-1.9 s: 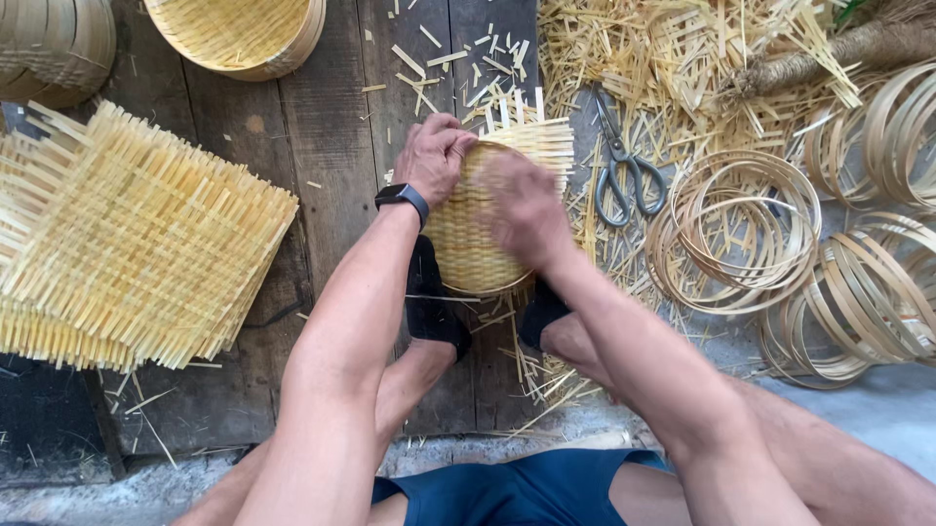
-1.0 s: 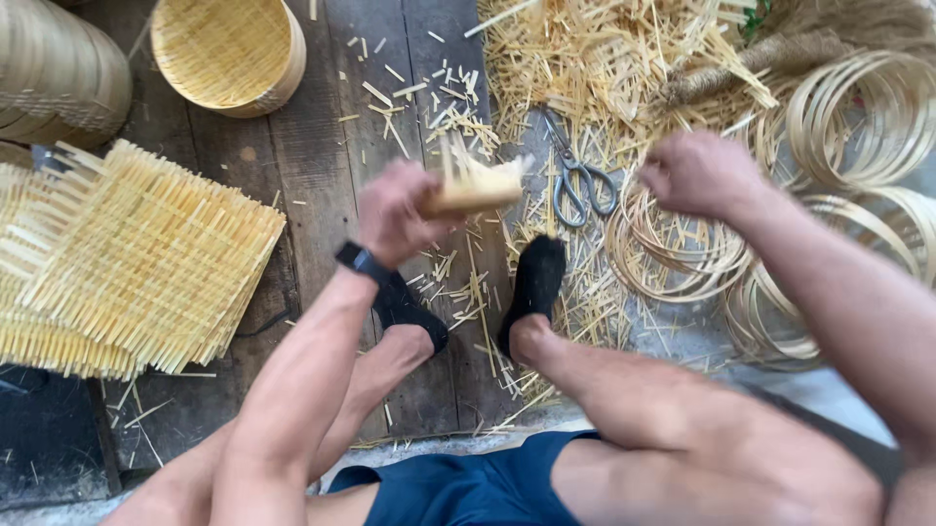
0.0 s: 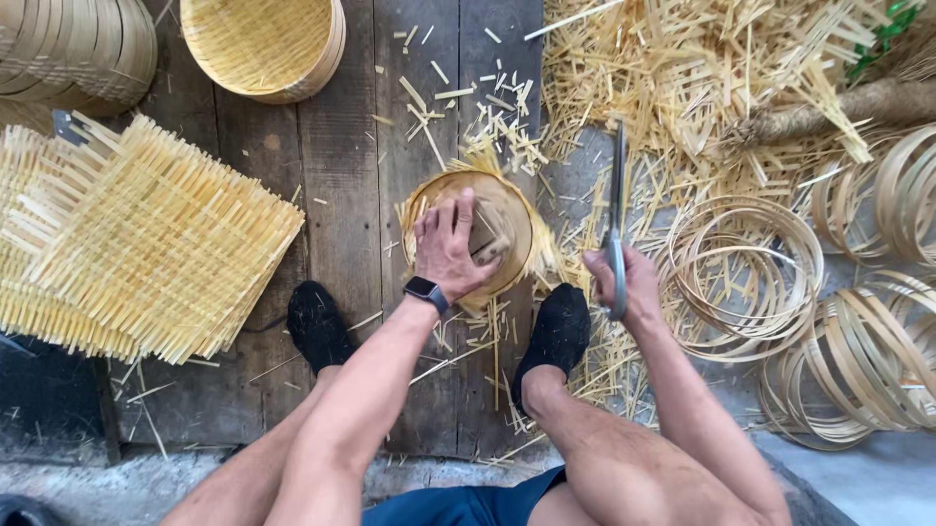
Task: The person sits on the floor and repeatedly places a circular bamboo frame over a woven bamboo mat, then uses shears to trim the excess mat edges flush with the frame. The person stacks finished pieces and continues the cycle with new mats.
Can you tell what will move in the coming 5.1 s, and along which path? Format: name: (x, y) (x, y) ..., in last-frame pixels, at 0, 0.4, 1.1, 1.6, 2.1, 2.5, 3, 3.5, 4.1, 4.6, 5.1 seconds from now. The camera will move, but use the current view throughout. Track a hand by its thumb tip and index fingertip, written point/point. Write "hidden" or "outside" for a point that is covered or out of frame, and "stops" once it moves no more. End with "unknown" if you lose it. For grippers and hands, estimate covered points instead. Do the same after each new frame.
round woven bamboo tray: (471, 237) (473, 239) (460, 248) (460, 239) (475, 232) (488, 231) (492, 233) (497, 238) (490, 240) stops
round wooden mold with legs: (474, 237) (477, 239) (467, 250) (466, 238) (478, 230) (489, 231) (491, 234) (495, 238) (490, 242) stops
large metal shears: (616, 226) (553, 256) (591, 241) (582, 244) (567, 238) (579, 221) (603, 220) (588, 212) (574, 207) stops
left hand: (500, 258)/(474, 188) (499, 268)/(490, 195) (456, 277)/(501, 257) (471, 252)/(485, 211) (506, 239)/(470, 191) (512, 251)/(503, 192) (512, 257)/(516, 197) (495, 266)/(541, 221) (520, 267)/(469, 194) (501, 284)/(493, 194) (515, 288)/(492, 197)
right hand: (588, 258)/(595, 268) (531, 267)/(537, 285) (565, 279)/(578, 283) (558, 274)/(582, 284) (586, 262)/(603, 259) (601, 238)/(616, 235) (603, 246)/(636, 229) (605, 231)/(628, 220) (604, 215)/(619, 213) (612, 213)/(623, 207) (614, 216)/(621, 211)

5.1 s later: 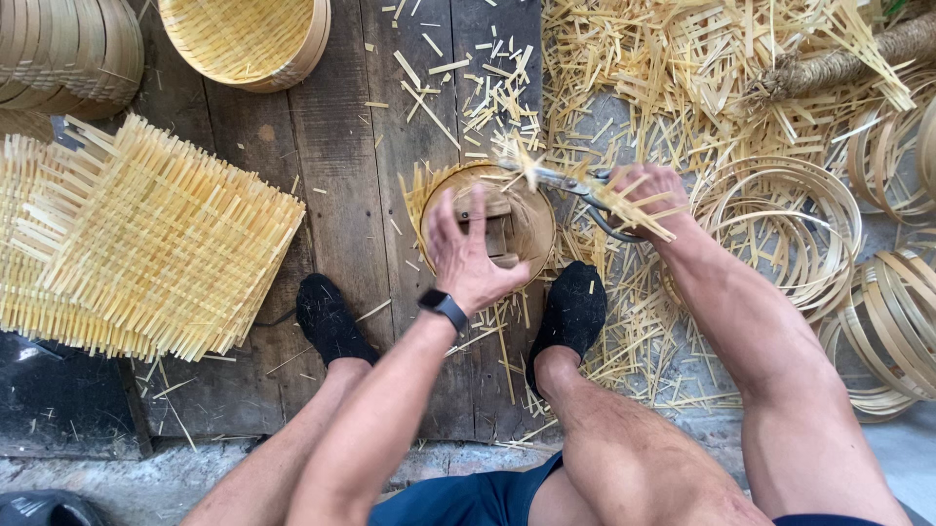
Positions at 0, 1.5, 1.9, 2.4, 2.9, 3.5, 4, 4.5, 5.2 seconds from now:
round woven bamboo tray: (487, 228) (482, 233) (486, 234) (492, 235) (506, 232) (504, 233) (501, 242) (488, 223) (466, 237)
round wooden mold with legs: (488, 229) (484, 234) (487, 236) (489, 238) (501, 243) (500, 243) (504, 247) (493, 224) (497, 233)
large metal shears: (581, 187) (575, 192) (582, 193) (606, 176) (625, 166) (622, 177) stops
left hand: (518, 275)/(487, 184) (516, 272)/(517, 203) (507, 285)/(528, 229) (507, 283)/(537, 245) (484, 174)/(481, 175) (491, 172)/(485, 169) (447, 236)/(442, 231) (463, 266)/(465, 260) (446, 244)/(449, 226)
right hand: (621, 194)/(629, 188) (604, 213)/(629, 192) (601, 221)/(628, 193) (617, 203)/(634, 189) (588, 219)/(619, 203) (552, 208)/(556, 211) (560, 241)/(561, 239) (546, 247)/(541, 247) (492, 254)/(539, 205)

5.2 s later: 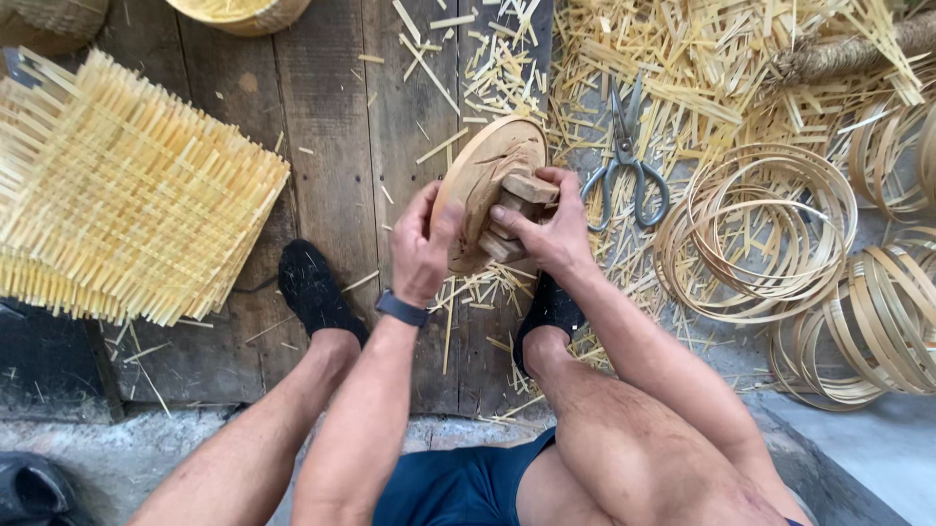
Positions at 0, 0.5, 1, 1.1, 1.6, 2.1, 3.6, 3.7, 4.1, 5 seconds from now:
round woven bamboo tray: (480, 190) (452, 189) (433, 189) (431, 179) outside outside outside stops
round wooden mold with legs: (500, 197) (543, 190) (641, 181) (640, 183) (650, 197) (650, 204) (477, 199) (477, 199) hidden hidden
square woven bamboo mat: (139, 187) (139, 187) (139, 187) (139, 187) (139, 187) (139, 187) (55, 183) (151, 140) (482, 192) (478, 187)
left hand: (449, 204)/(451, 186) (373, 161)/(406, 173) (503, 243)/(486, 207) (487, 238)/(489, 213) (267, 24)/(276, 6) (249, 9)/outside (157, 230)/(117, 196) (284, 250)/(262, 214) (473, 255)/(456, 213) (355, 177)/(310, 153)
right hand: (495, 219)/(545, 170) (554, 198)/(559, 170) (666, 187)/(654, 162) (665, 194)/(657, 163) (676, 201)/(670, 174) (678, 210)/(671, 186) (570, 220)/(554, 222) (587, 206)/(562, 206) (549, 206)/(556, 188) (824, 226)/(838, 214)

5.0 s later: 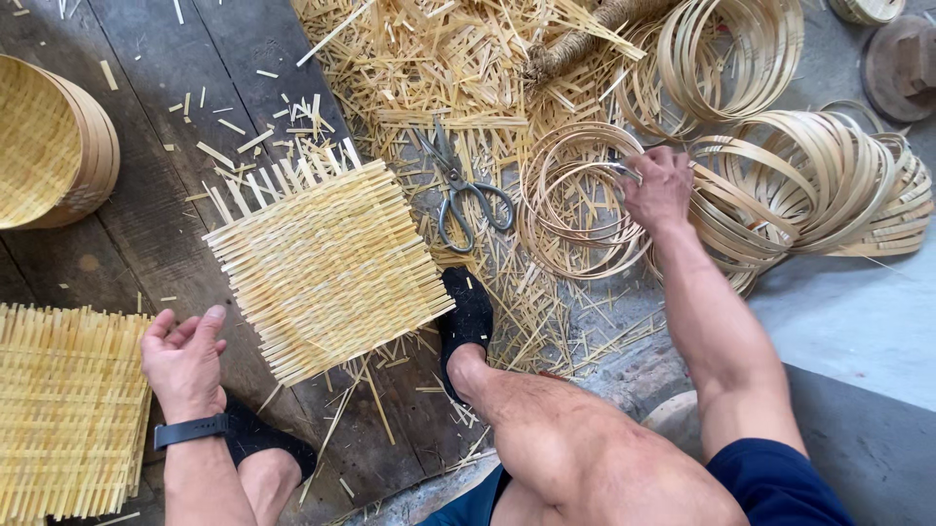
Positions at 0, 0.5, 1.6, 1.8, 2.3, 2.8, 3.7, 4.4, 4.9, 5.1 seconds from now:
square woven bamboo mat: (328, 266) (328, 266) (328, 266) (328, 266) (328, 266) (328, 266) (342, 233) (337, 254) (335, 258) (343, 254)
thin bamboo hoop: (588, 197) (450, 190) (317, 264) (339, 271) (340, 267) (349, 267) (348, 245) (339, 257) (337, 259) (344, 254)
left hand: (220, 313)/(171, 310) (273, 252)/(345, 240) (230, 285)/(229, 285) (274, 295)/(264, 286) (272, 293)/(264, 290) (281, 293)/(271, 291) (293, 189)/(295, 184) (295, 187)/(299, 195) (300, 189)/(300, 204) (285, 187)/(296, 227)
right hand: (627, 176)/(631, 163) (529, 325)/(523, 312) (388, 231)/(395, 223) (399, 238)/(402, 229) (401, 233)/(403, 224) (411, 233)/(416, 224) (335, 315)/(301, 276) (316, 185)/(331, 193) (343, 174)/(374, 206) (353, 171)/(381, 204)

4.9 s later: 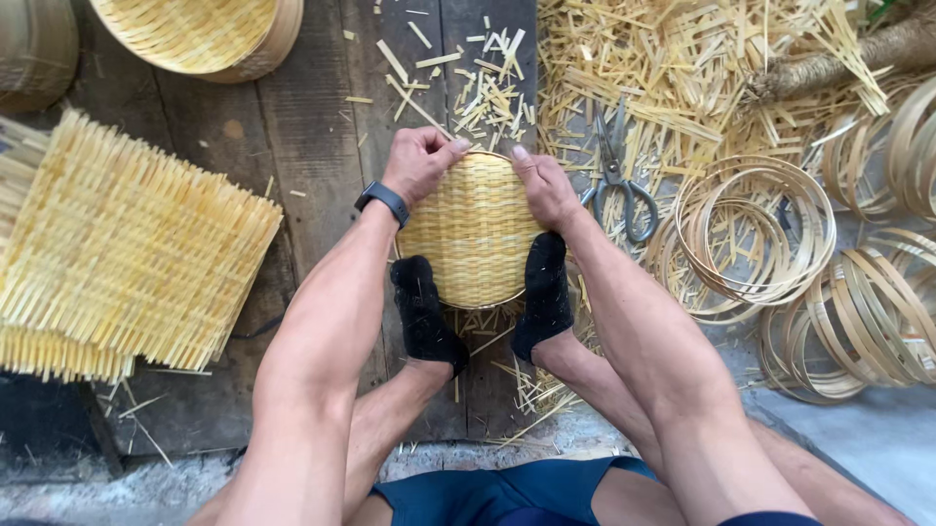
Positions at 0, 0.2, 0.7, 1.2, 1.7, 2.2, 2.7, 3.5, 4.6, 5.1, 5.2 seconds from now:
round wooden mold with legs: hidden hidden hidden hidden (474, 246) (474, 236) (478, 241) (483, 238) (494, 241) (503, 246) (502, 245)
large metal shears: (613, 175) (613, 175) (613, 175) (613, 175) (613, 175) (609, 212) (650, 233) (571, 234) (589, 206) (577, 201) (584, 208)
square woven bamboo mat: (469, 228) (477, 226) (474, 236) (482, 250) (476, 258) (474, 240) (479, 245) (484, 241) (493, 242) (505, 243) (504, 244)
thin bamboo hoop: (469, 229) (477, 227) (474, 234) (482, 246) (474, 253) (472, 239) (478, 244) (483, 240) (491, 241) (503, 242) (502, 243)
left hand: (464, 145)/(455, 160) (449, 138)/(439, 180) (443, 155)/(438, 179) (446, 163)/(441, 195) (482, 308)/(479, 301) (522, 252)/(440, 187) (482, 279)/(501, 206) (535, 245)/(472, 191) (524, 269)/(475, 193) (505, 285)/(520, 199) (499, 287)/(525, 206)
right hand: (516, 147)/(525, 188) (524, 146)/(531, 188) (542, 161)/(549, 160) (860, 358)/(865, 358) (612, 300)/(618, 291) (597, 254)/(622, 238) (616, 259)/(626, 264) (572, 257)/(608, 242) (605, 222)/(631, 214) (596, 219)/(626, 204) (601, 213)/(625, 205)

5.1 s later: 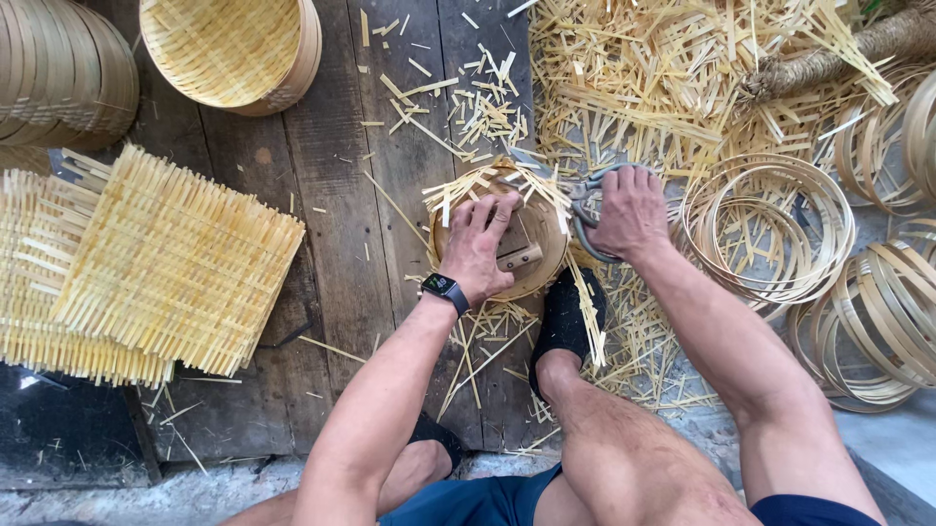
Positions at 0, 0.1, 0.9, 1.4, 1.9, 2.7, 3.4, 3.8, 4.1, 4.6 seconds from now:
round wooden mold with legs: (499, 234) (498, 233) (494, 227) (485, 229) (479, 235) (486, 233) (484, 237) (487, 238) (485, 245) (495, 251)
large metal shears: (573, 190) (581, 196) (568, 183) (570, 191) (571, 199) (565, 189) (558, 189) (597, 171) (642, 149) (641, 149)
square woven bamboo mat: (499, 231) (498, 232) (494, 227) (485, 229) (479, 235) (486, 233) (484, 237) (487, 238) (488, 242) (498, 248)
thin bamboo hoop: (499, 231) (498, 232) (494, 227) (485, 229) (479, 235) (486, 233) (484, 237) (487, 238) (488, 242) (498, 248)
left hand: (504, 272)/(510, 189) (499, 274)/(516, 195) (526, 239)/(468, 194) (499, 262)/(486, 193) (497, 278)/(488, 185) (497, 272)/(477, 191) (496, 293)/(514, 211) (499, 293)/(519, 218) (479, 175)/(471, 174) (506, 185)/(493, 179)
right hand: (596, 207)/(625, 191) (601, 201)/(625, 193) (594, 218)/(614, 181) (610, 187)/(613, 187) (600, 203)/(612, 200) (592, 199)/(611, 184) (578, 210)/(606, 179) (611, 198)/(635, 198) (601, 209)/(624, 186) (546, 224)/(554, 223)

